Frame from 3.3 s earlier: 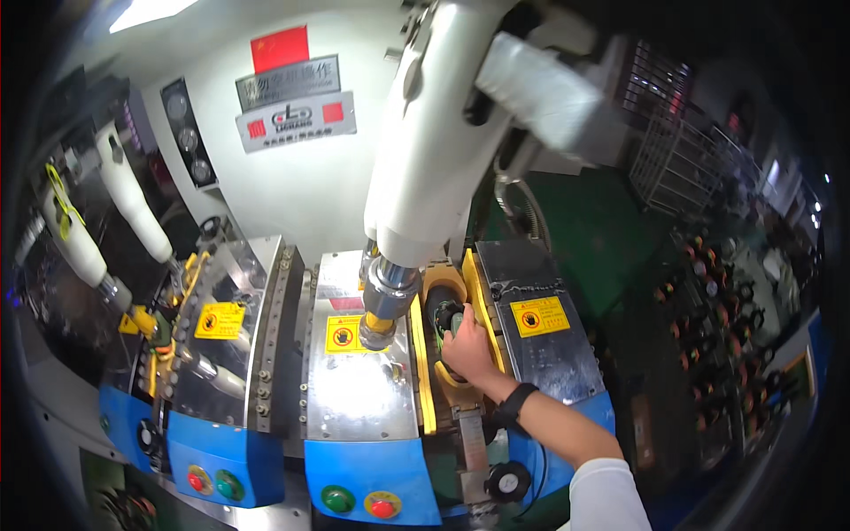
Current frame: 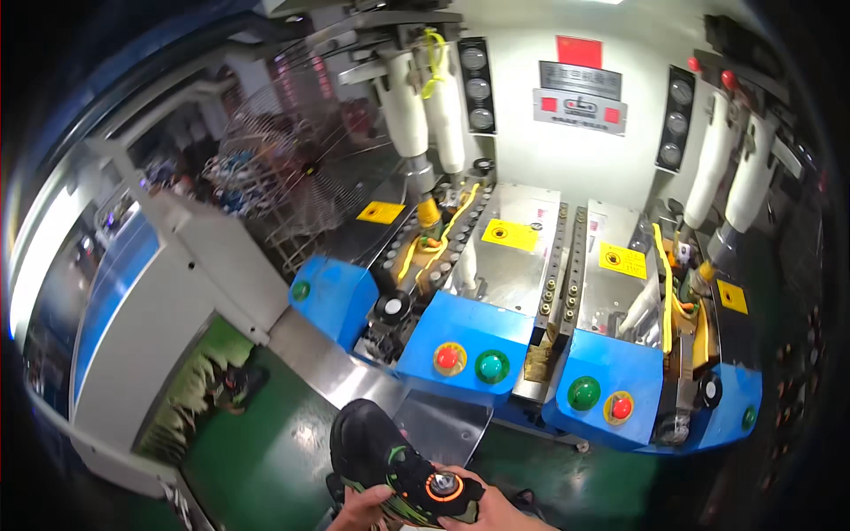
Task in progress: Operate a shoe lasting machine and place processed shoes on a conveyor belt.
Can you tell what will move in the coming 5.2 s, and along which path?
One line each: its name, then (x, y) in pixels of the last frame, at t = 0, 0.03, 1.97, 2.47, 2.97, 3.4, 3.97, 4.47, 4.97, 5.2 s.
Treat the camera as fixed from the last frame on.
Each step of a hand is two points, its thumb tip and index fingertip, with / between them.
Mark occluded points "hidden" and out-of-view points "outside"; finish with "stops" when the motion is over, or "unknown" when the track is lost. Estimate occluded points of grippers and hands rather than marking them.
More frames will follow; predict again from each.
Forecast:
black and green sneaker: (398, 467) (401, 466) (437, 246) (440, 237) (424, 242) stops
black and green sneaker: (430, 239) (430, 239) (294, 380) (300, 424) (315, 429) (344, 463) (330, 528) (319, 519) outside hidden
left hand: (388, 489)/(384, 432) (389, 486)/(386, 430) (285, 492)/(286, 480) (274, 455)/(278, 453) (305, 459)/(298, 444) (335, 494)/(333, 463) outside outside/(316, 517) outside unknown
right hand: (438, 519)/(443, 469) (439, 518)/(446, 468) (460, 242)/(460, 244) (444, 237)/(457, 232) (428, 345)/(435, 295) (477, 461)/(486, 425) (397, 522)/(401, 487) (365, 530)/(366, 505) unknown

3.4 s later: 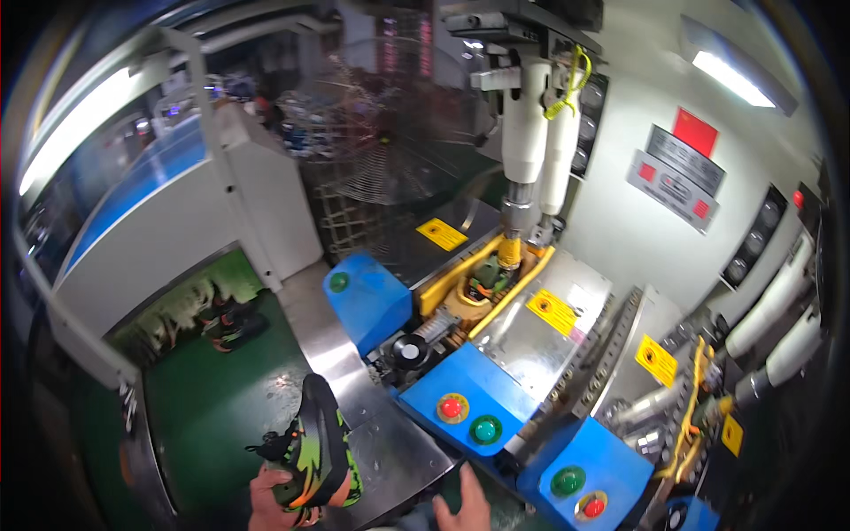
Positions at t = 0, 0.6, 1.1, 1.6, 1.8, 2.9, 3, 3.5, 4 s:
black and green sneaker: (311, 451) (254, 485) (250, 470) hidden hidden hidden hidden hidden hidden
black and green sneaker: hidden (171, 332) (171, 332) (171, 332) (171, 332) (171, 332) (171, 332) (185, 312) (285, 442)
left hand: (289, 477)/(300, 447) (275, 512)/(253, 488) (260, 501)/(261, 476) outside unknown
right hand: (439, 498)/(464, 468) (335, 518)/(355, 487) (302, 512)/(314, 488) unknown

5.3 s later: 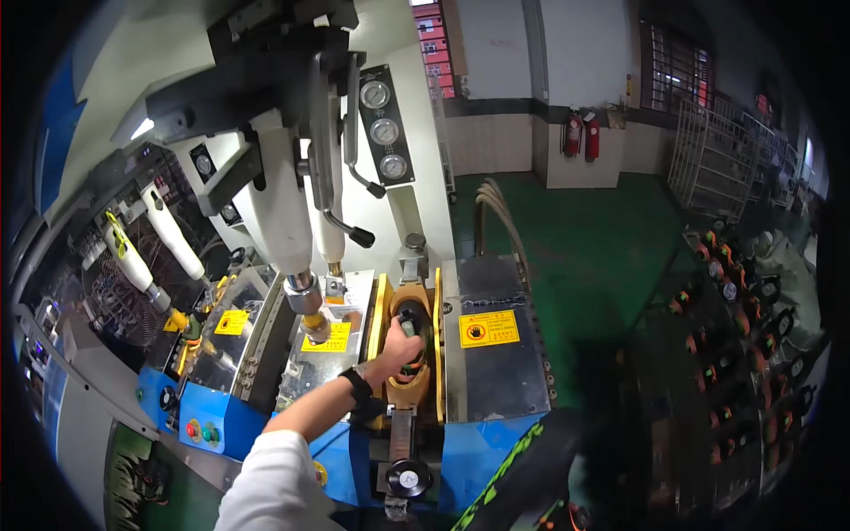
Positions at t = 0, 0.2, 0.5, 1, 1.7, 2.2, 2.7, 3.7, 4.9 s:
black and green sneaker: (410, 340) (392, 325) (286, 447) (280, 489) (277, 517) (255, 521) outside stops
black and green sneaker: (529, 481) (525, 473) (394, 402) (406, 338) (355, 340) (363, 334) stops
black and green sneaker: (154, 483) (154, 483) (154, 483) (154, 483) (154, 483) (154, 483) (154, 483) (175, 511) (208, 423)
left hand: (418, 338)/(409, 319) (389, 333)/(404, 323) (270, 481)/(277, 433) outside outside/(240, 528) (253, 520)/(258, 503) outside outside (223, 353)/(216, 334)
right hand: outside/(563, 509) outside/(566, 501) (455, 401)/(445, 387) (418, 316)/(434, 314) (372, 370)/(388, 347) (252, 465)/(251, 442) (265, 522)/(262, 517) (171, 510)/(168, 494) (204, 467)/(227, 452)

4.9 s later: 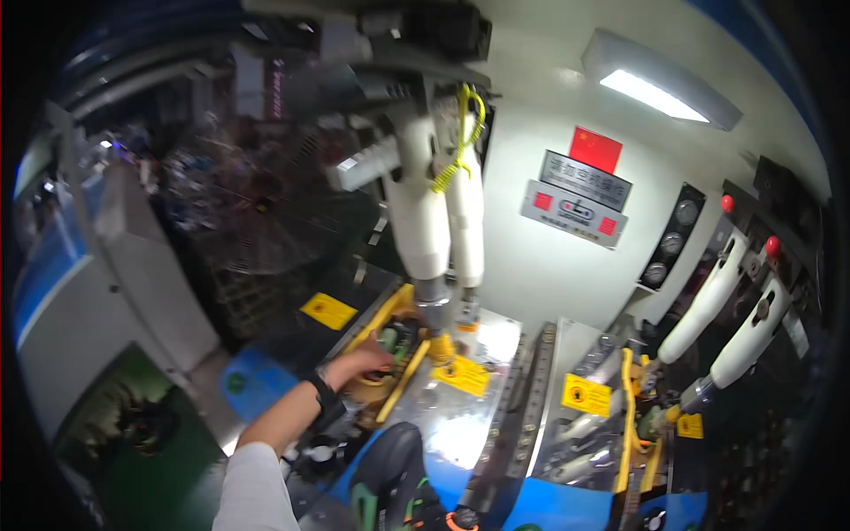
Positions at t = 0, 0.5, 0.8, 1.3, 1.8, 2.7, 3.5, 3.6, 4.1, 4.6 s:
black and green sneaker: (390, 345) (275, 321) (179, 393) (200, 476) (214, 486) outside hidden hidden hidden hidden
black and green sneaker: (398, 485) (387, 432) (402, 349) (392, 340) (374, 344) stops
left hand: (378, 360)/(370, 328) (280, 357)/(293, 324) (209, 472)/(210, 442) outside/(195, 525) outside/(226, 517) outside unknown
right hand: outside/(437, 530) (401, 452)/(405, 441) (407, 333)/(413, 337) (384, 329)/(408, 328) (404, 508)/(425, 469) outside unknown

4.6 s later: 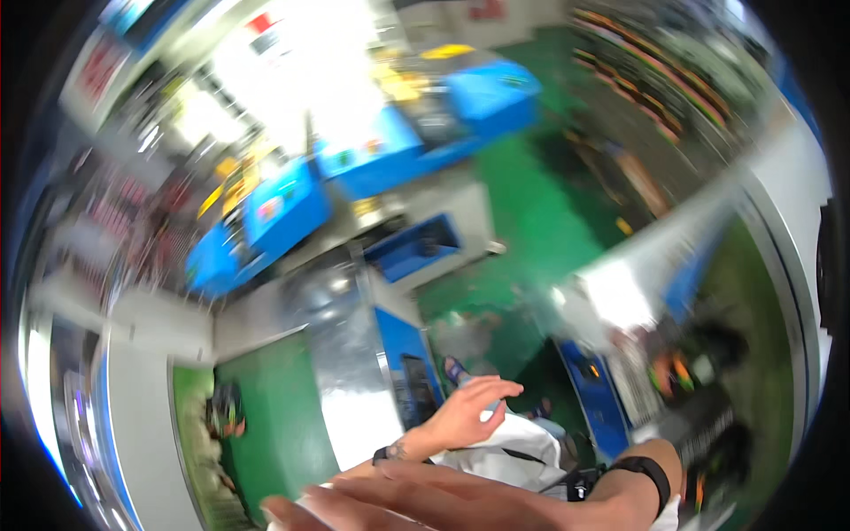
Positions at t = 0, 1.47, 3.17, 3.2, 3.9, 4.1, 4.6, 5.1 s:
black and green sneaker: hidden hidden (396, 68) (397, 65) (372, 144) (364, 173) (347, 251) (324, 307)
black and green sneaker: hidden (271, 477) (508, 95) (502, 99) (407, 100) (390, 96) (392, 73) (392, 73)
left hand: (501, 405)/(517, 388) (338, 513)/(327, 517) (395, 100)/(397, 96) (394, 97)/(395, 96) (387, 333)/(381, 332) (403, 306)/(398, 305) (380, 303)/(376, 300) (369, 350)/(358, 356)
right hand: outside (274, 458)/(267, 452) (538, 124)/(544, 114) (537, 125)/(543, 117) (408, 101)/(413, 92) (396, 105)/(401, 92) (322, 194)/(315, 169) (386, 262)/(378, 259)

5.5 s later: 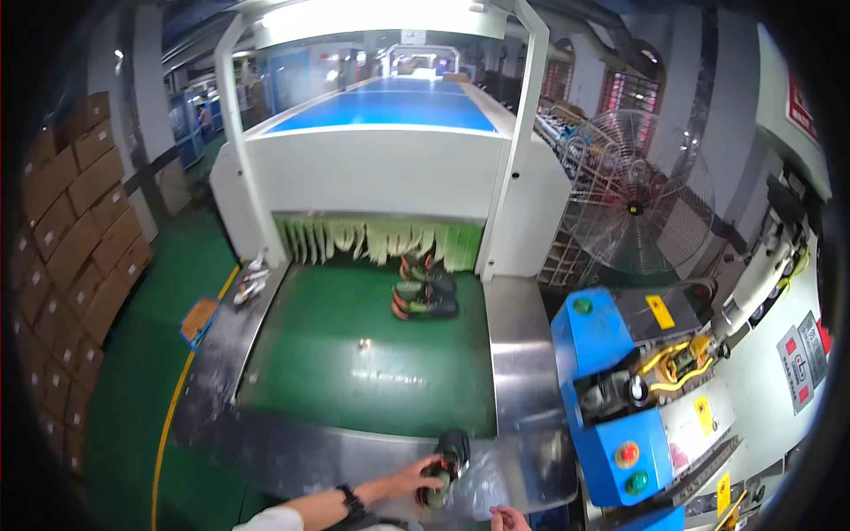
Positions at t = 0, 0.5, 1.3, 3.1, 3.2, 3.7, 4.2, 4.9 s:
black and green sneaker: (444, 467) (421, 397) hidden hidden hidden hidden hidden (451, 468)
black and green sneaker: (680, 361) (680, 361) (680, 361) (433, 350) (448, 362) (498, 382) (488, 448) (378, 443)
black and green sneaker: (425, 304) (425, 304) (377, 388) (662, 377) (667, 374) (663, 353) (664, 367) hidden
left hand: (440, 484)/(445, 463) (310, 375)/(303, 357) (360, 386)/(392, 381) (382, 387)/(374, 376) (392, 399)/(393, 391) (450, 400)/(450, 393) (428, 463)/(444, 441) (360, 483)/(359, 447)
right hand: (494, 515)/(500, 507) (430, 318)/(427, 283) (416, 421)/(442, 367) (673, 367)/(678, 373) (677, 362)/(681, 369) (647, 368)/(667, 361) (548, 517)/(583, 503) (427, 483)/(459, 468)

